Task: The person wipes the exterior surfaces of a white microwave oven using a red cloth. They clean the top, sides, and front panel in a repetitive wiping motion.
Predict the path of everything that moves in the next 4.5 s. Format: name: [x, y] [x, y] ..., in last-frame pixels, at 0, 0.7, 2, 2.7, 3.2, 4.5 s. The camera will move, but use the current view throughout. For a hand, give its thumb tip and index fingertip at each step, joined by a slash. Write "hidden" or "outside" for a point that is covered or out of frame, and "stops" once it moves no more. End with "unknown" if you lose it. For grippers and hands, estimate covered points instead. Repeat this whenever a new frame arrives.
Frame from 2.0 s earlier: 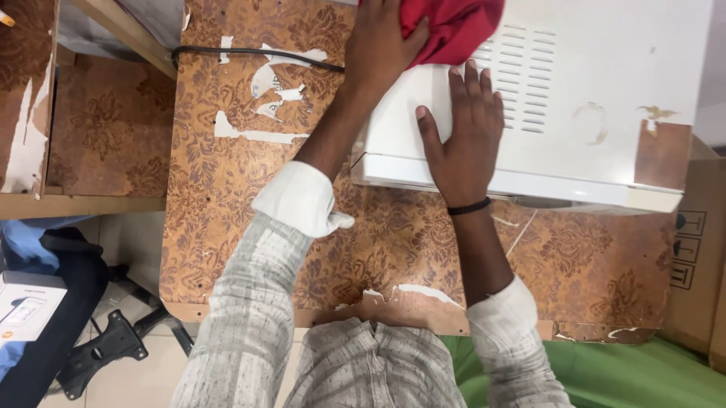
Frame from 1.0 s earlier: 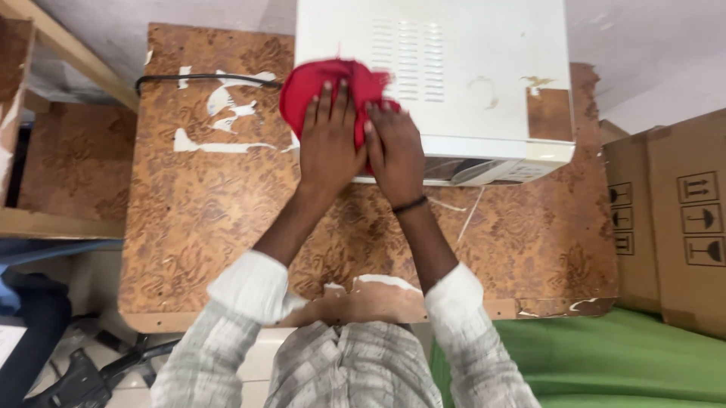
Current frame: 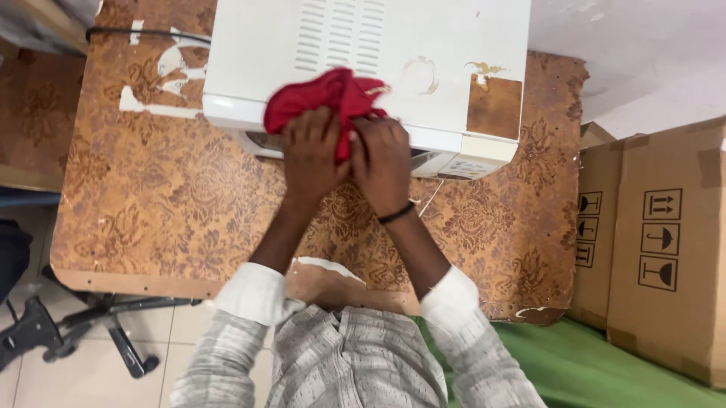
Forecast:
red cloth: [324, 108] [441, 107] [488, 27] [487, 69] [503, 117] hidden
left hand: [354, 147]/[337, 115] [447, 112]/[454, 79] [399, 73]/[388, 41] [395, 74]/[387, 46] stops
right hand: [358, 135]/[360, 124] [463, 101]/[453, 58] [452, 8]/[478, 2] [474, 68]/[521, 41] [482, 134]/[530, 128] unknown

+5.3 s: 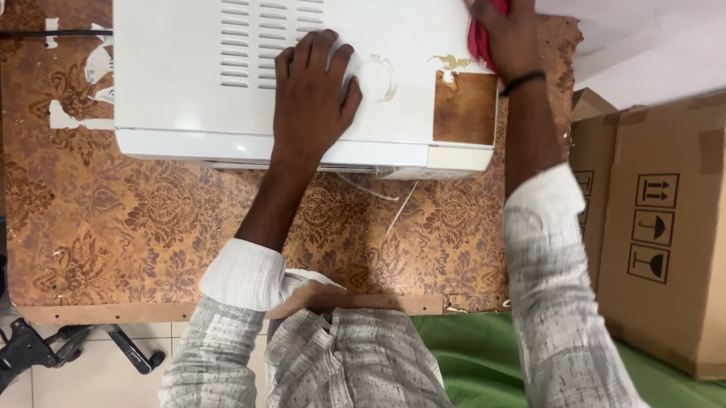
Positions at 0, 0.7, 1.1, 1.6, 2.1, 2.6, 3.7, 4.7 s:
red cloth: [485, 32] [466, 88] [435, 77] [397, 80] [463, 115] [319, 133] [355, 149] [367, 170]
left hand: [353, 81]/[342, 50] [348, 79]/[338, 48] [340, 75]/[338, 49] [341, 78]/[340, 46] [260, 117]/[254, 85] [258, 119]/[256, 92] [253, 122]/[256, 95] [260, 124]/[256, 106]
right hand: [475, 12]/outside [433, 92]/[465, 76] [393, 99]/[418, 49] [352, 101]/[373, 54] [428, 129]/[464, 102] [296, 171]/[301, 129] [329, 172]/[339, 126] [341, 179]/[364, 119]

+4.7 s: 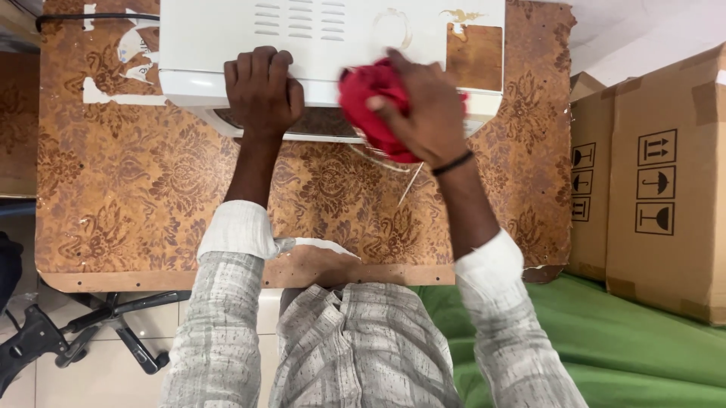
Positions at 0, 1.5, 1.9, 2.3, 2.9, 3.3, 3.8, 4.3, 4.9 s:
red cloth: [388, 108] [316, 100] [368, 100] [151, 99] [256, 104] [187, 106] [157, 93] [212, 103] [177, 86]
left hand: [286, 75]/[283, 57] [289, 71]/[280, 64] [186, 91]/[150, 57] [175, 102]/[202, 83] [171, 136]/[187, 123] [172, 122]/[194, 112] [140, 104]/[171, 100] [215, 108]/[217, 96] [156, 78]/[184, 68]
right hand: [367, 108]/[383, 64] [278, 75]/[306, 62] [354, 71]/[376, 70] [121, 80]/[150, 61] [250, 87]/[269, 73] [174, 90]/[201, 74] [115, 98]/[99, 65] [210, 48]/[211, 15] [216, 47]/[217, 25]

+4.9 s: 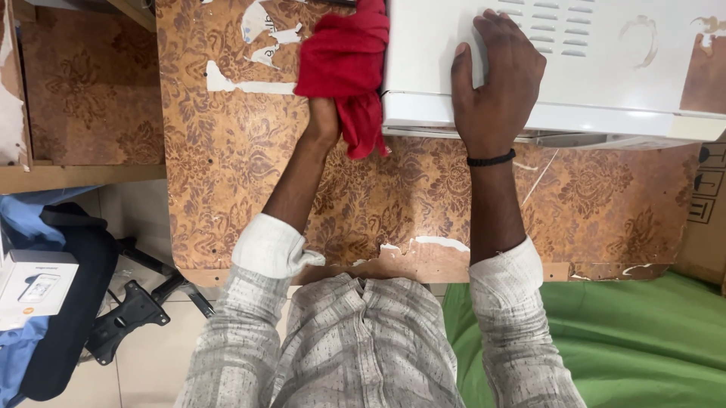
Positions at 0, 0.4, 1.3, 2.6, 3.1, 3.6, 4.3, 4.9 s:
red cloth: [346, 70] [370, 84] [363, 103] hidden outside outside outside outside
left hand: [330, 62]/[352, 49] [376, 93]/[358, 50] [360, 97]/[350, 69] unknown

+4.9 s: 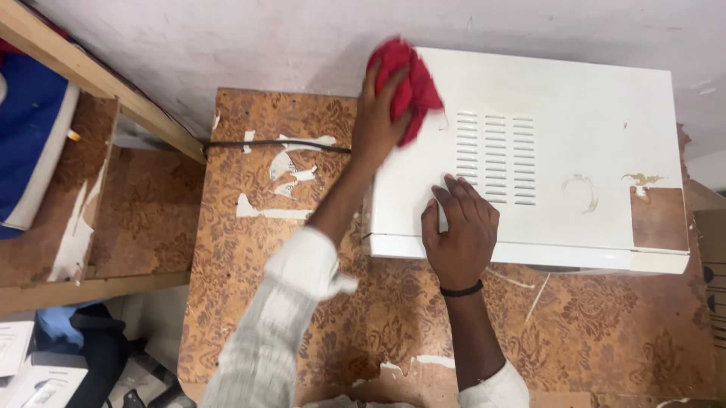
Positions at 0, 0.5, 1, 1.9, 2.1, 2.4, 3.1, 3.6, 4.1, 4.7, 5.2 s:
red cloth: [404, 86] [365, 152] [368, 85] [401, 133] [402, 138] [407, 210] [443, 200] [450, 187] [480, 212] [499, 127] [504, 143]
left hand: [413, 113]/[403, 68] [386, 103]/[370, 76] [382, 69]/[374, 55] [418, 164]/[408, 122] [418, 172]/[418, 132] [418, 240]/[448, 214] [412, 215]/[431, 180] [435, 215]/[429, 172] [459, 247]/[458, 201] [481, 156]/[483, 115] [486, 179]/[482, 135]
right hand: [435, 201]/[438, 190] [437, 205]/[438, 194] [434, 200]/[433, 187] [437, 201]/[441, 185] [442, 196]/[455, 175] [460, 195]/[461, 177] [455, 186]/[466, 167] [444, 190]/[463, 166] [477, 219]/[494, 199] [499, 128]/[512, 104] [503, 144]/[520, 107]

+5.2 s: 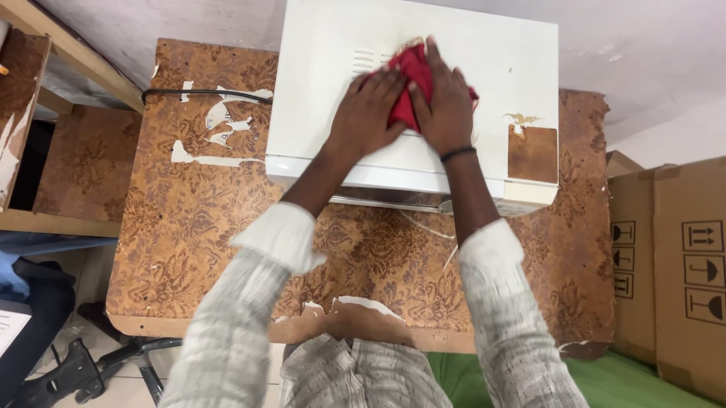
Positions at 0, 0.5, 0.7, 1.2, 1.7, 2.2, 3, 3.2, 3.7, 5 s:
red cloth: [417, 86] [460, 113] [503, 116] [403, 75] [418, 132] [413, 99] [385, 96] [386, 147] [371, 73] [520, 154]
left hand: [403, 123]/[399, 78] [438, 125]/[446, 104] [361, 112]/[362, 86] [347, 117]/[343, 90] [344, 114]/[341, 96] [345, 115]/[343, 96] [343, 116]/[342, 96] [348, 118]/[340, 99] [337, 105]/[323, 64] [347, 106]/[341, 96]
right hand: [415, 86]/[430, 49] [456, 115]/[471, 97] [507, 123]/[518, 94] [375, 84]/[397, 57] [391, 148]/[415, 120] [393, 112]/[414, 96] [367, 115]/[385, 87] [357, 165]/[376, 134] [349, 96]/[362, 64] [509, 164]/[530, 148]

